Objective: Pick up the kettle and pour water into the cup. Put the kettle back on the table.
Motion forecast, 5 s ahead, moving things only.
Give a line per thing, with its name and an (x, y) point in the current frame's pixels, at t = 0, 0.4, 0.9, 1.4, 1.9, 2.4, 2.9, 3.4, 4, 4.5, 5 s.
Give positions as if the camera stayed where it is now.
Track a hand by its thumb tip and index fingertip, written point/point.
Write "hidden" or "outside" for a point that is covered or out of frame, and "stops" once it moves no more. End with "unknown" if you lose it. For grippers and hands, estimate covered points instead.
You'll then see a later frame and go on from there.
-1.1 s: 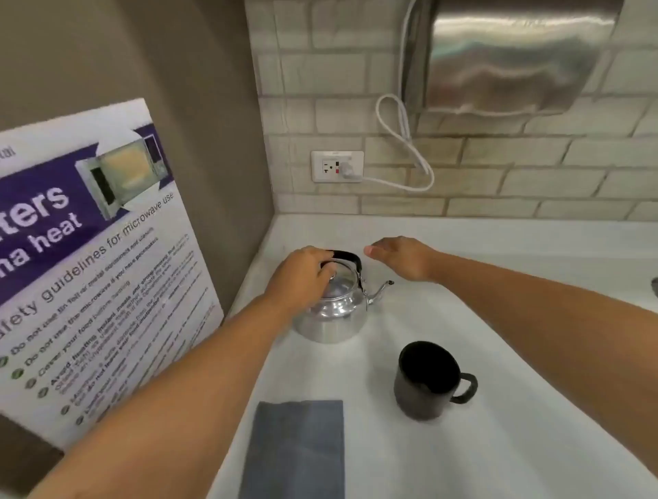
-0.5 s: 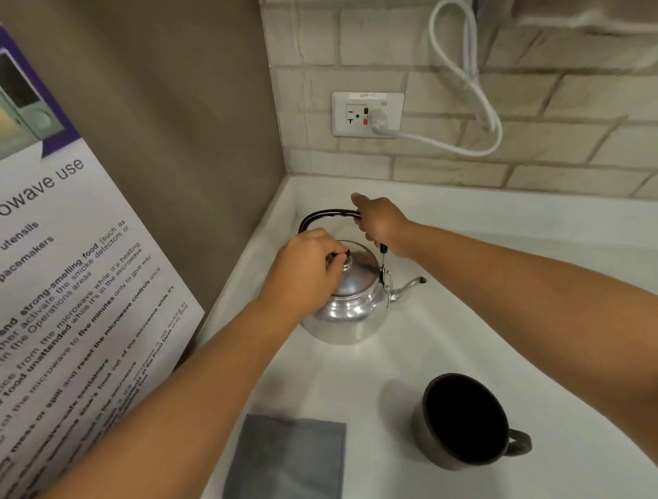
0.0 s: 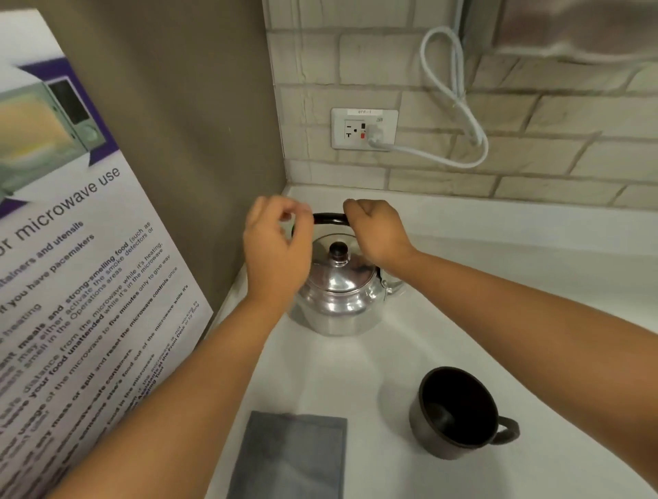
silver kettle with black handle: (339, 288) (326, 288) (310, 373) (331, 426) (339, 414) (316, 374) (317, 373) (334, 406) (358, 376) (336, 305) (334, 295)
left hand: (304, 207)/(306, 217) (287, 171)/(279, 206) (280, 236)/(260, 279) (341, 257)/(317, 314) (401, 244)/(368, 288) (438, 217)/(393, 249) (448, 213)/(406, 252) (391, 236)/(354, 281) (330, 220)/(299, 255) (312, 209)/(297, 236) (312, 217)/(303, 240)
right hand: (349, 204)/(365, 225) (354, 153)/(348, 196) (506, 383)/(505, 421) (498, 379)/(509, 430) (497, 377)/(505, 424) (497, 378)/(513, 432) (496, 378)/(508, 429) (495, 376)/(506, 427) (489, 372)/(494, 417) (414, 209)/(409, 237) (350, 231)/(369, 250)

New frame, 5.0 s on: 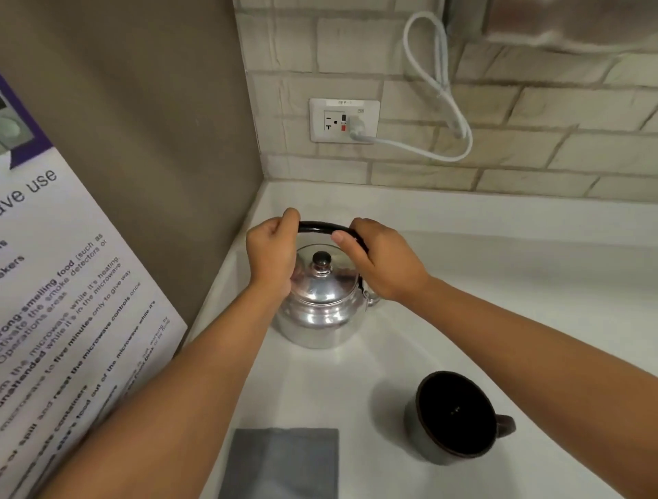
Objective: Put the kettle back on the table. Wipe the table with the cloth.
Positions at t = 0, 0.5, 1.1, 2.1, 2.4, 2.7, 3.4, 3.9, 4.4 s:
grey square cloth: (282, 471) (282, 471) (282, 471) (283, 433) (316, 407) (320, 463) outside (470, 338) (502, 348)
left hand: (293, 216)/(285, 241) (303, 198)/(286, 237) (317, 215)/(284, 250) (322, 464)/(305, 404) (356, 437)/(345, 381) outside/(353, 433) (380, 494)/(392, 475) (396, 487)/(376, 441) (401, 492)/(378, 446)
right hand: (336, 230)/(356, 250) (335, 219)/(362, 246) (335, 230)/(362, 256) outside/(528, 469) outside/(521, 464) outside/(519, 463) outside (459, 366)/(445, 330) (489, 367)/(481, 329)

